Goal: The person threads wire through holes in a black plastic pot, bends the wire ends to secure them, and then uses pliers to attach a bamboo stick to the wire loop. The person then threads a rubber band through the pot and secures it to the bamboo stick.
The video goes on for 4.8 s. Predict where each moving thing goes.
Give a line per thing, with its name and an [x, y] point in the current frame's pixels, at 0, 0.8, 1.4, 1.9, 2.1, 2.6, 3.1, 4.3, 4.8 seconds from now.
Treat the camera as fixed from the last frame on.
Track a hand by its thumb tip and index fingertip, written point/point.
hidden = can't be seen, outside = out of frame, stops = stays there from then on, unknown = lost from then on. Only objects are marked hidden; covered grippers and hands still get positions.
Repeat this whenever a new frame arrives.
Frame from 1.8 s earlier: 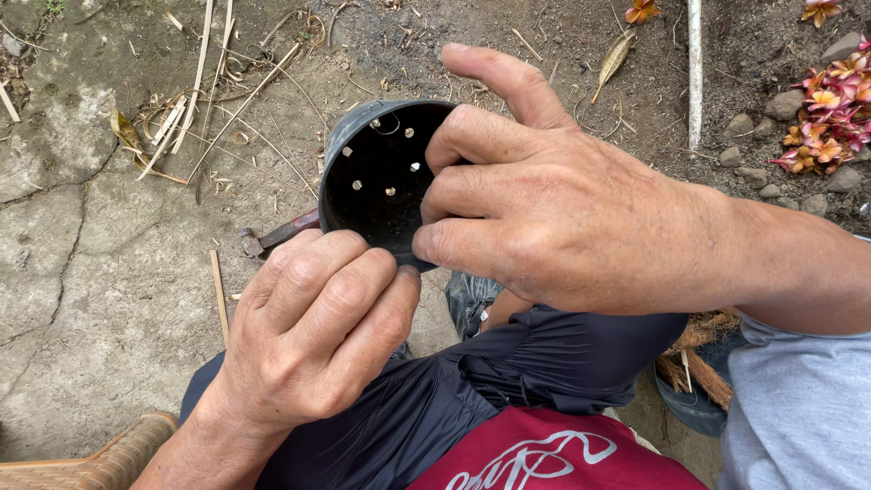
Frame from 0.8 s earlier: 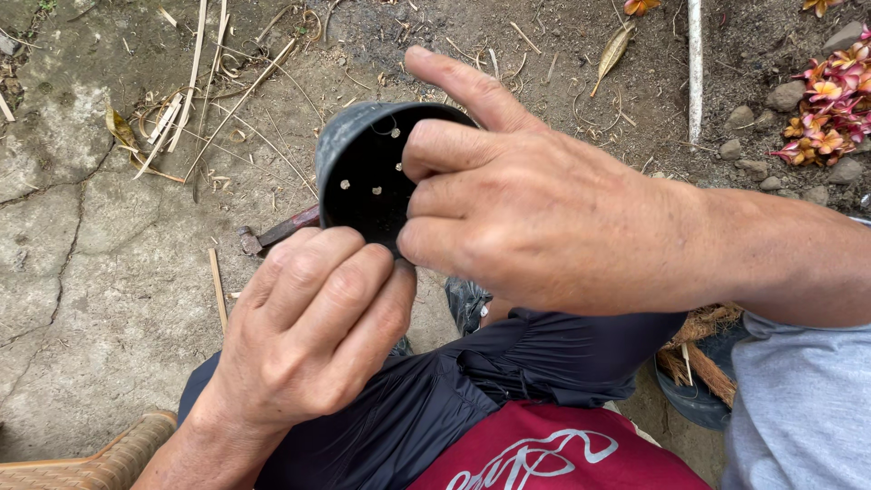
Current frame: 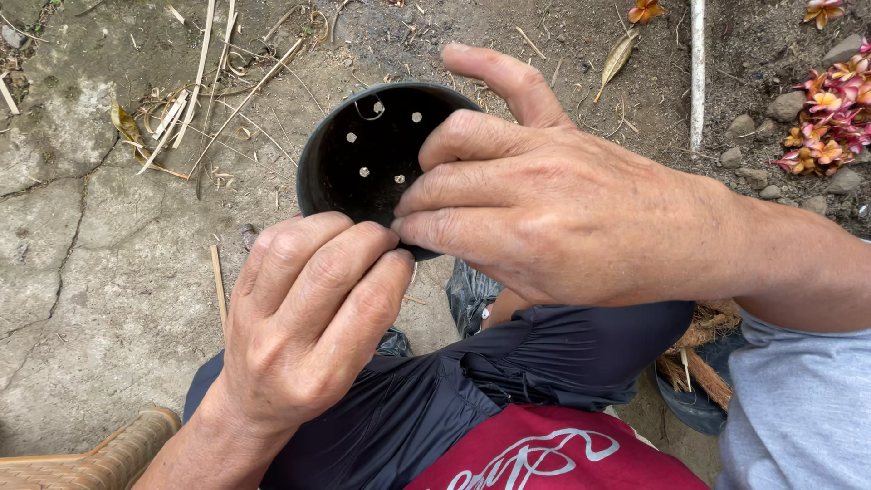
black plastic pot: [385, 161] [351, 141] [356, 139] [356, 144] [355, 147] [358, 149] [355, 147] [339, 147] [351, 140]
short silver wire loop: [367, 113] [321, 96] [321, 101] [318, 107] [314, 114] [318, 115] [315, 117] [286, 124] [320, 115]
short silver wire loop: hidden [399, 220] [396, 224] hidden hidden hidden [405, 221] [407, 212] [331, 217]
left hand: [399, 285]/[401, 251] [383, 245]/[386, 234] [395, 238]/[387, 229] [396, 238]/[391, 221] [397, 241]/[393, 228] [397, 241]/[387, 233] [395, 241]/[384, 230] [400, 233]/[383, 217] [387, 233]/[383, 212]
right hand: [509, 327]/[410, 241] [440, 248]/[391, 190] [446, 249]/[438, 228] [450, 248]/[438, 229] [466, 308]/[447, 233] [440, 242]/[430, 225] [432, 234]/[429, 219] [423, 227]/[411, 219] [442, 240]/[438, 214]

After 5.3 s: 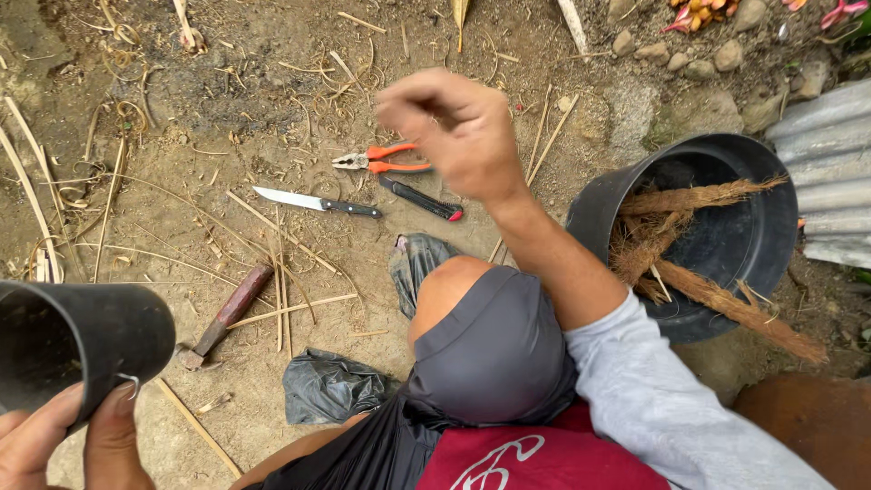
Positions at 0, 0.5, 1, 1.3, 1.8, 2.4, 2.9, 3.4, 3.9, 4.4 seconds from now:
black plastic pot: [79, 347] [109, 300] [165, 270] [136, 285] [72, 359] [143, 375] [204, 352] [244, 355] [248, 356] [261, 352]
long thin bamboo stick: [533, 174] [541, 175] [538, 151] [580, 23] outside [357, 119] [217, 173] outside [132, 206] [126, 198]
short silver wire loop: hidden hidden hidden hidden outside [60, 351] [138, 323] hidden hidden hidden
short silver wire loop: [129, 382] [153, 335] hidden hidden hidden hidden hidden hidden hidden hidden
left hand: [133, 380]/[108, 366] [145, 367]/[131, 351] [239, 321]/[228, 308] [218, 339]/[212, 325] [184, 436]/[155, 410] [235, 451]/[210, 432] [262, 437]/[250, 408] [281, 448]/[271, 417] [273, 449]/[272, 415] [285, 431]/[264, 420]
right hand: [390, 112]/[381, 101] [549, 141]/[552, 146] [543, 117]/[554, 110] [578, 13]/outside outside [451, 47]/[403, 40] [126, 266]/[74, 105] [71, 314]/outside [206, 291]/[170, 265] [198, 285]/[177, 246]

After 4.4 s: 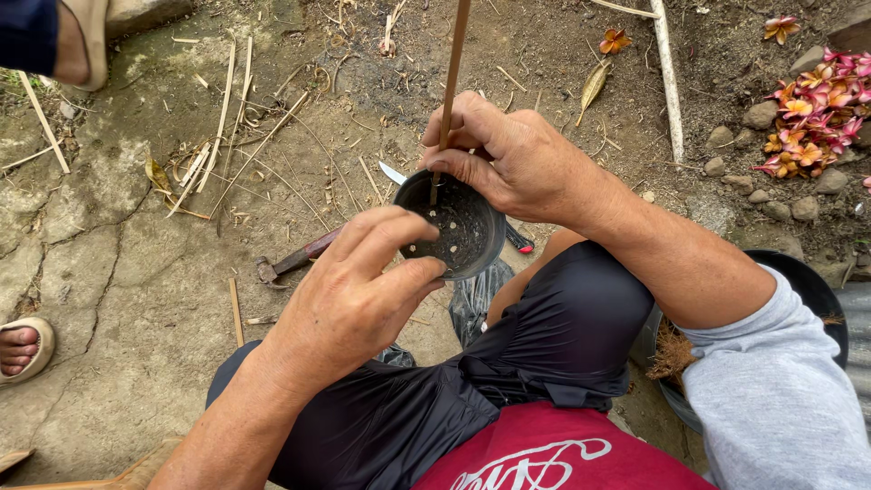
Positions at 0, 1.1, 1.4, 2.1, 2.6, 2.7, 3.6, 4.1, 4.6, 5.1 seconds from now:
black plastic pot: [449, 225] [423, 234] [414, 247] [410, 255] [409, 254] [409, 254] [412, 257] [404, 251] stops
long thin bamboo stick: [450, 88] [398, 92] [349, 101] [366, 108] [368, 107] [367, 107] [364, 111] [333, 119] [324, 118] [353, 116]
left hand: [432, 290]/[434, 268] [408, 218]/[411, 196] [420, 229]/[412, 206] [413, 219]/[413, 212] [412, 218]/[409, 218] [411, 219]/[409, 219] [413, 221]/[416, 212] [403, 217]/[408, 214] [402, 216]/[402, 217] [405, 216]/[406, 208]
right hand: [434, 164]/[436, 136] [408, 183]/[409, 155] [397, 204]/[398, 178] [404, 218]/[409, 195] [399, 212]/[403, 192] [401, 214]/[404, 192] [400, 210]/[398, 188] [409, 178]/[391, 162] [414, 206]/[398, 189] [404, 203]/[392, 175]

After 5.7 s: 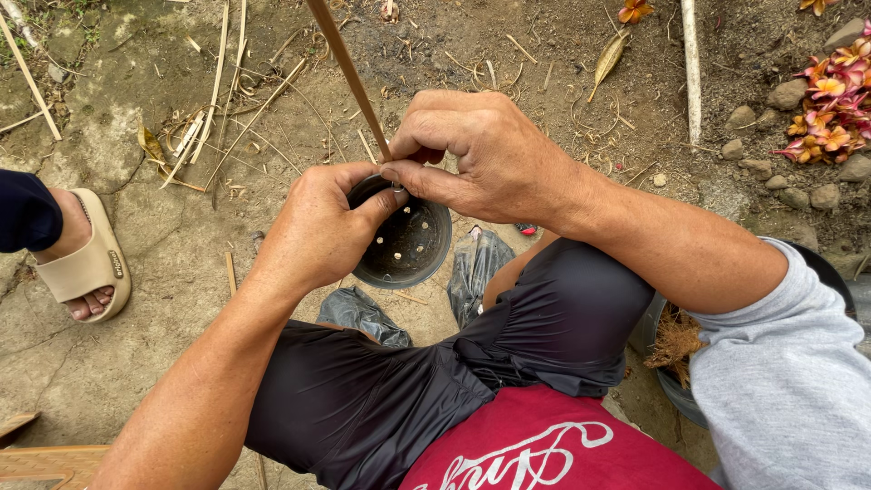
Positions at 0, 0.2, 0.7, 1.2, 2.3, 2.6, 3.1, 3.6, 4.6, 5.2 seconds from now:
black plastic pot: [400, 234] [401, 234] [400, 236] [400, 236] [394, 238] [387, 268] [389, 238] [394, 234] [396, 229] [397, 227]
long thin bamboo stick: [354, 82] [352, 82] [350, 84] [354, 84] [326, 92] [204, 171] [323, 78] [347, 80] [376, 75] [377, 75]
short silver wire loop: hidden hidden hidden hidden [390, 189] [408, 203] [386, 189] [378, 201] hidden hidden
left hand: [400, 196]/[405, 181] [403, 196]/[405, 180] [402, 198]/[405, 184] [401, 198]/[405, 187] [395, 197]/[399, 193] [408, 230]/[419, 216] [391, 198]/[395, 192] [393, 195]/[395, 185] [392, 185]/[398, 173] [392, 182]/[399, 178]
right hand: [393, 178]/[396, 161] [394, 178]/[397, 160] [392, 184]/[396, 170] [391, 183]/[398, 169] [405, 180]/[385, 160] [411, 187]/[392, 185] [395, 201]/[389, 172] [394, 192]/[394, 168] [392, 181]/[390, 166] [392, 178]/[384, 161]

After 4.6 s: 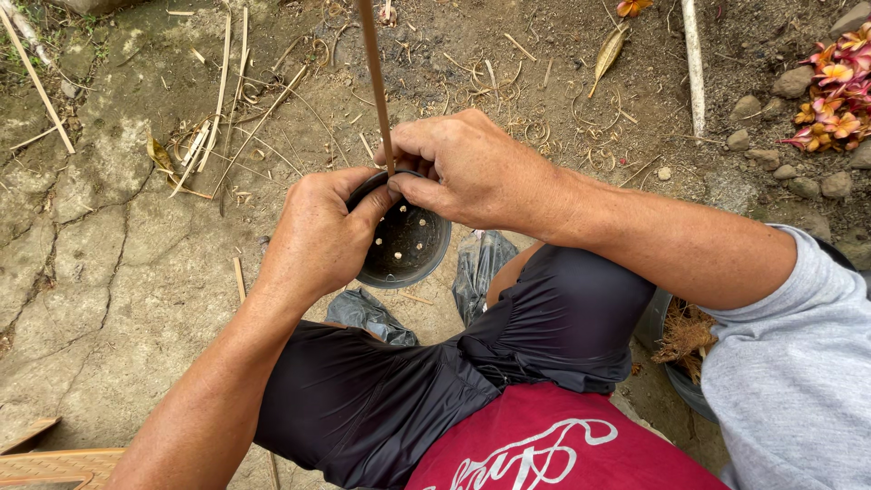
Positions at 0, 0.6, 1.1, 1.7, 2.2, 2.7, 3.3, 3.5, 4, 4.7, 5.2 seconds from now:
black plastic pot: [400, 231] [401, 229] [395, 246] [374, 265] [379, 271] [373, 280] [383, 307] [376, 318] [378, 313] stops
long thin bamboo stick: [378, 84] [379, 84] [320, 122] [298, 187] [220, 261] [192, 242] [298, 400] [208, 326] [162, 228] [169, 237] [170, 198]
orange-handled pliers: hidden hidden hidden [492, 158] [475, 156] [490, 134] [490, 199] [485, 205] [455, 228] stops
short silver wire loop: hidden hidden [386, 191] [388, 215] [398, 223] [397, 230] [411, 267] [402, 274] [403, 269] [406, 262] [401, 255]
left hand: [395, 189]/[402, 177] [396, 186]/[402, 182] [396, 208]/[395, 208] [384, 229]/[393, 217] [386, 242]/[401, 223] [387, 250]/[402, 230] [387, 284]/[409, 255] [387, 292]/[412, 266] [392, 289]/[413, 263] [396, 284]/[414, 261] [394, 279]/[414, 253]
right hand: [395, 185]/[393, 170] [395, 183]/[387, 166] [396, 206]/[383, 184] [453, 95]/[454, 97] [463, 163]/[455, 125] [467, 148]/[462, 128] [522, 191]/[464, 163] [505, 194]/[463, 163] [432, 278]/[418, 260] [425, 271]/[425, 253] [421, 270]/[411, 240]

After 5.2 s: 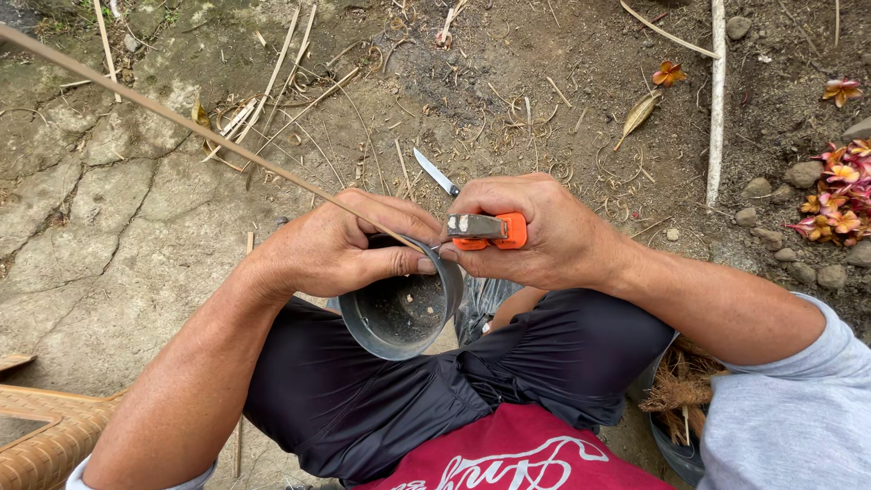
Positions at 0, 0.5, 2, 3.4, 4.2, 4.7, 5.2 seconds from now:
black plastic pot: [400, 297] [393, 300] [404, 287] [410, 258] [407, 261] [409, 267] [409, 269]
long thin bamboo stick: [225, 143] [304, 125] [251, 201] [425, 368] [439, 368] stops
orange-handled pliers: [490, 230] [489, 287] [455, 205] [504, 213] [502, 216] [501, 223] [502, 230]
left hand: [422, 272]/[446, 250] [426, 277]/[444, 264] [427, 266]/[438, 252] [394, 252]/[427, 218] [402, 253]/[421, 220] [403, 258]/[424, 227] [402, 262]/[425, 231]
right hand: [453, 267]/[451, 235] [463, 288]/[454, 245] [448, 248]/[456, 237] [508, 190]/[514, 167] [525, 198]/[531, 189] [524, 207]/[531, 200] [531, 212]/[544, 208]

